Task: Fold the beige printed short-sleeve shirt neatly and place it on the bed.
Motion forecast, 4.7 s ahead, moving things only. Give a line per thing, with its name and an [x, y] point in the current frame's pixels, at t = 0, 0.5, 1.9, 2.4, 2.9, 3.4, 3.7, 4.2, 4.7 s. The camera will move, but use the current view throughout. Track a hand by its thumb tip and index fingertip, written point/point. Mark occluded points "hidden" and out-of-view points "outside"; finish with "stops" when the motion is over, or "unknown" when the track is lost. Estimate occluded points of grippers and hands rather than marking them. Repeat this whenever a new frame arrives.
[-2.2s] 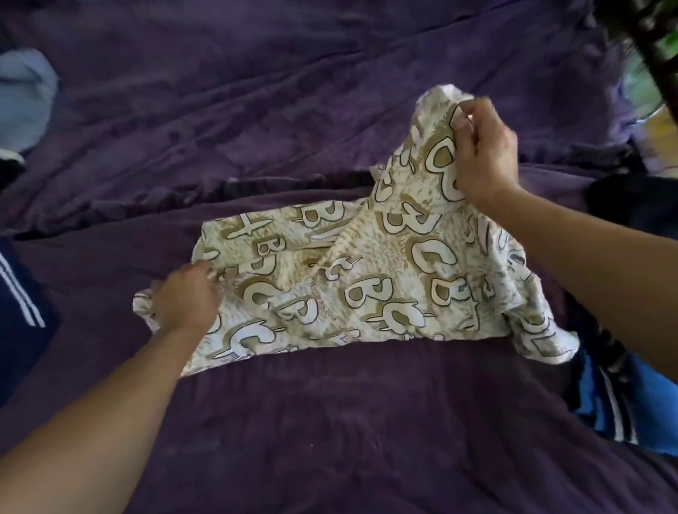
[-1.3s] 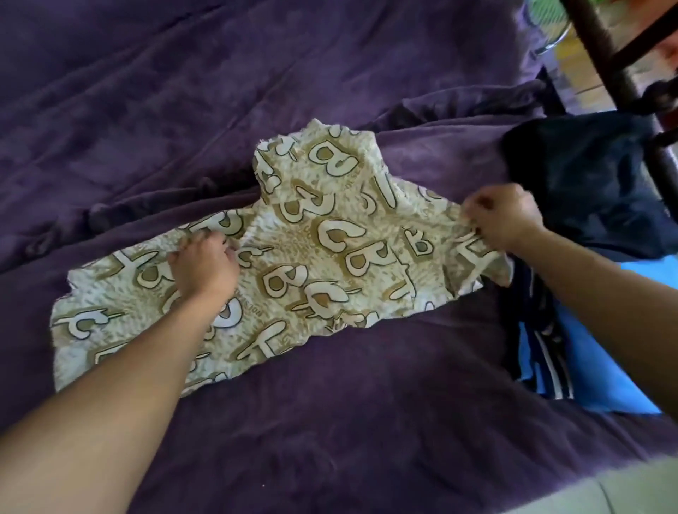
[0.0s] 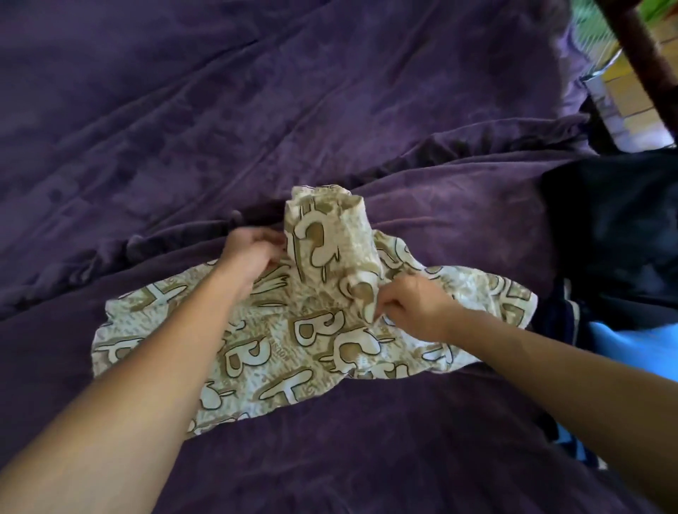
beige letter-print shirt: [307, 318] [295, 327] [329, 287] [339, 299] [315, 330] [243, 367] [211, 357] [236, 334] [182, 371]
left hand: [281, 257]/[290, 242] [291, 285]/[289, 264] [283, 153]/[271, 149] [330, 187]/[360, 173] [348, 366]/[354, 327] [196, 367]/[212, 357] [115, 400]/[127, 392] [250, 383]/[257, 348] [126, 402]/[131, 373]
right hand: [389, 300]/[372, 313] [357, 268]/[342, 281] [423, 183]/[423, 182] [409, 250]/[413, 216] [467, 307]/[476, 301] [293, 321]/[311, 318] [206, 324]/[220, 303] [286, 333]/[295, 291] [222, 350]/[251, 330]

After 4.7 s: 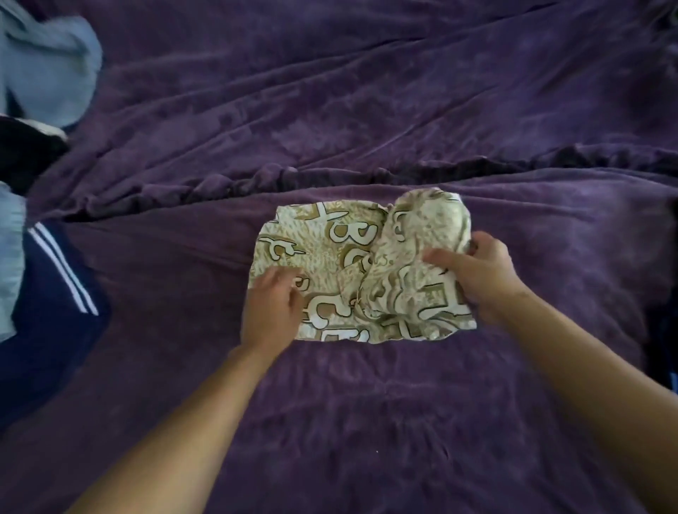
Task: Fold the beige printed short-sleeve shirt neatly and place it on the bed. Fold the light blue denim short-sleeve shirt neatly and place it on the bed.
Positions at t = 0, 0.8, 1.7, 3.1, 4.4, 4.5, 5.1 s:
beige letter-print shirt: [360, 270] [311, 279] [455, 353] outside hidden hidden hidden
left hand: [293, 290]/[297, 269] [288, 250]/[272, 227] [429, 278]/[418, 289] outside outside outside outside
right hand: [422, 252]/[442, 245] [327, 266]/[343, 237] [506, 341]/[514, 305] outside outside outside outside

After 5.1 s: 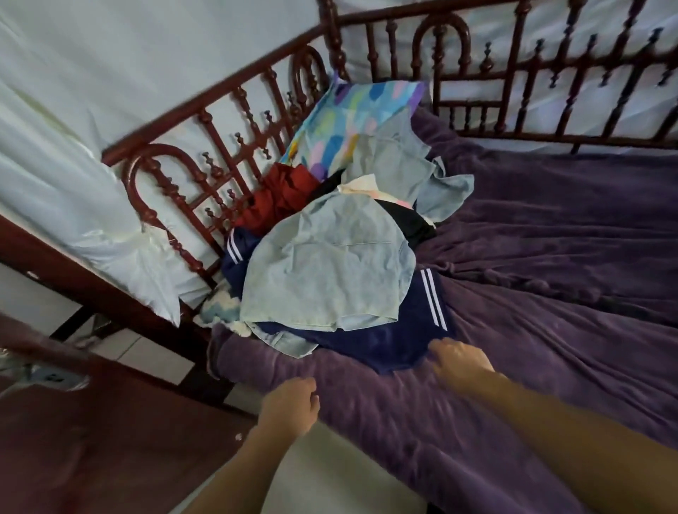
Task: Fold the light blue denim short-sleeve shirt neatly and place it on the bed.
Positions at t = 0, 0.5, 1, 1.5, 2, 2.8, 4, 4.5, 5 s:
light blue denim shirt with flap pockets: [331, 265] [331, 265] [326, 246] [321, 224] [331, 236] [325, 243] [342, 223] [356, 208] [361, 170]
left hand: [316, 390]/[313, 387] [277, 325]/[281, 314] [279, 246]/[283, 246] [296, 198]/[294, 199] [269, 260]/[272, 245] [275, 216]/[274, 207] [325, 224]/[336, 204] [349, 168]/[353, 172] [346, 85]/[343, 88]
right hand: [430, 359]/[429, 347] [370, 322]/[369, 317] [370, 277]/[369, 281] [336, 221]/[356, 208] [323, 249]/[322, 242] [368, 266]/[396, 252] [380, 233]/[383, 242] [396, 206]/[408, 207] [463, 114]/[464, 118]

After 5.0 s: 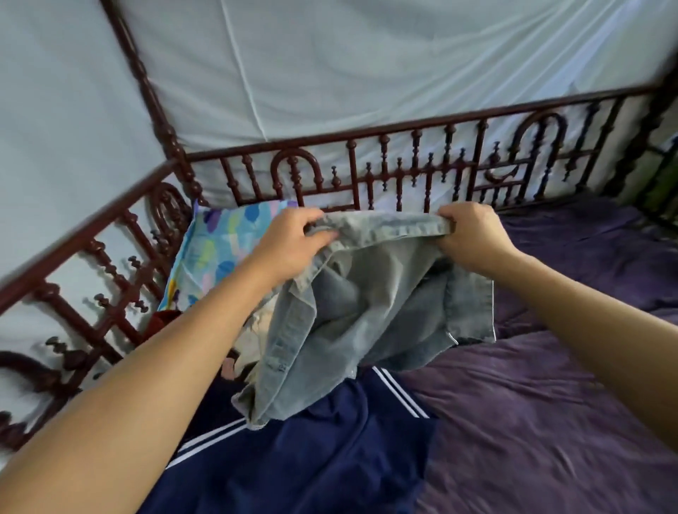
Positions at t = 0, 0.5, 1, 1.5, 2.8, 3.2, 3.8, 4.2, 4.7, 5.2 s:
light blue denim shirt with flap pockets: [360, 302] [450, 330] [438, 368] [438, 388] [436, 380] [485, 448] [424, 333] [483, 369] [662, 397] outside
left hand: [337, 232]/[338, 235] [421, 238]/[360, 236] [394, 226]/[373, 240] [410, 301]/[419, 279] [390, 204]/[361, 214] [452, 368]/[438, 363] [416, 148]/[402, 172] [521, 212]/[495, 220] outside/[677, 292] outside
right hand: [437, 237]/[445, 241] [578, 196]/[569, 207] [563, 234]/[548, 253] [571, 292]/[554, 278] [587, 220]/[651, 256] [523, 233]/[575, 265] [576, 250]/[579, 292] [670, 295]/[662, 342] outside outside

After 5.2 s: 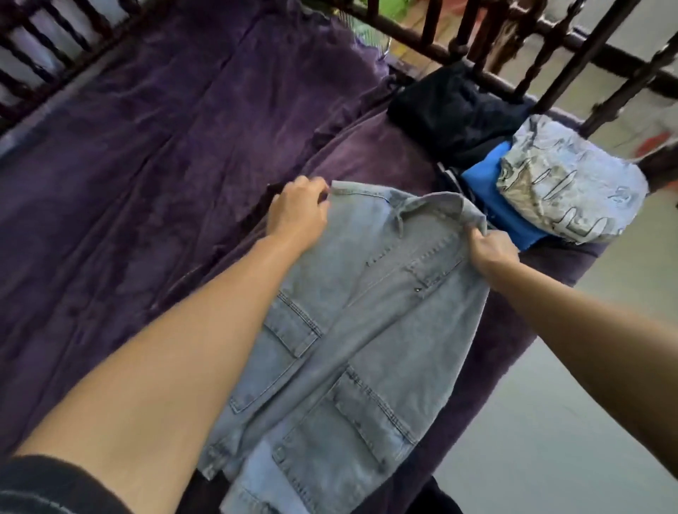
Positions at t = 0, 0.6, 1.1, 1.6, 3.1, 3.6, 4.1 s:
light blue denim shirt with flap pockets: [344, 339] [321, 351] [323, 327] [330, 337] [323, 339] [321, 339] [328, 350]
left hand: [326, 201]/[323, 192] [282, 380]/[274, 371] [263, 344]/[266, 347] [264, 356]/[261, 352] [177, 331]/[144, 323] [175, 416]/[183, 431] [208, 428]/[198, 441]
right hand: [471, 223]/[473, 245] [379, 261]/[382, 271] [429, 215]/[434, 223] [367, 281]/[363, 278] [316, 238]/[303, 217] [345, 289]/[332, 292] [357, 348]/[352, 331]

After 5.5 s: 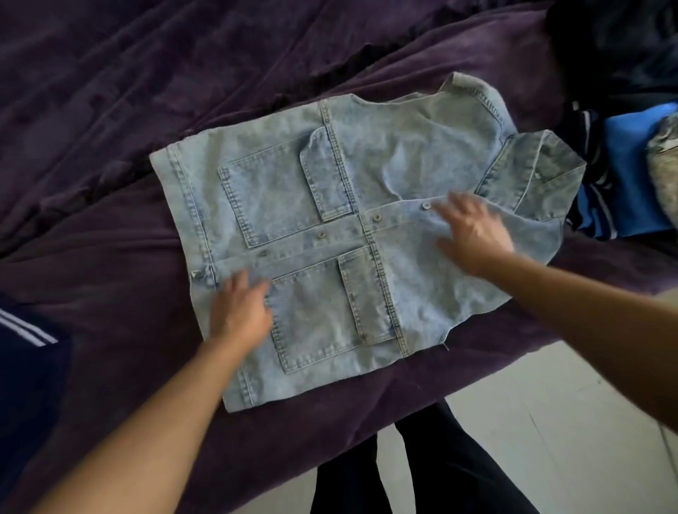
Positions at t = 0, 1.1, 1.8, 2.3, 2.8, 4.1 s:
light blue denim shirt with flap pockets: [360, 233] [395, 204] [361, 168] [356, 167] [375, 157] [297, 188]
left hand: [264, 307]/[266, 281] [273, 342]/[280, 336] [335, 180]/[328, 162] [396, 123]/[390, 89] [460, 119]/[462, 76] [314, 242]/[319, 214]
right hand: [439, 241]/[435, 203] [550, 213]/[530, 213] [525, 108]/[565, 89] [504, 127]/[533, 95] [514, 158]/[518, 161] [378, 161]/[411, 145]

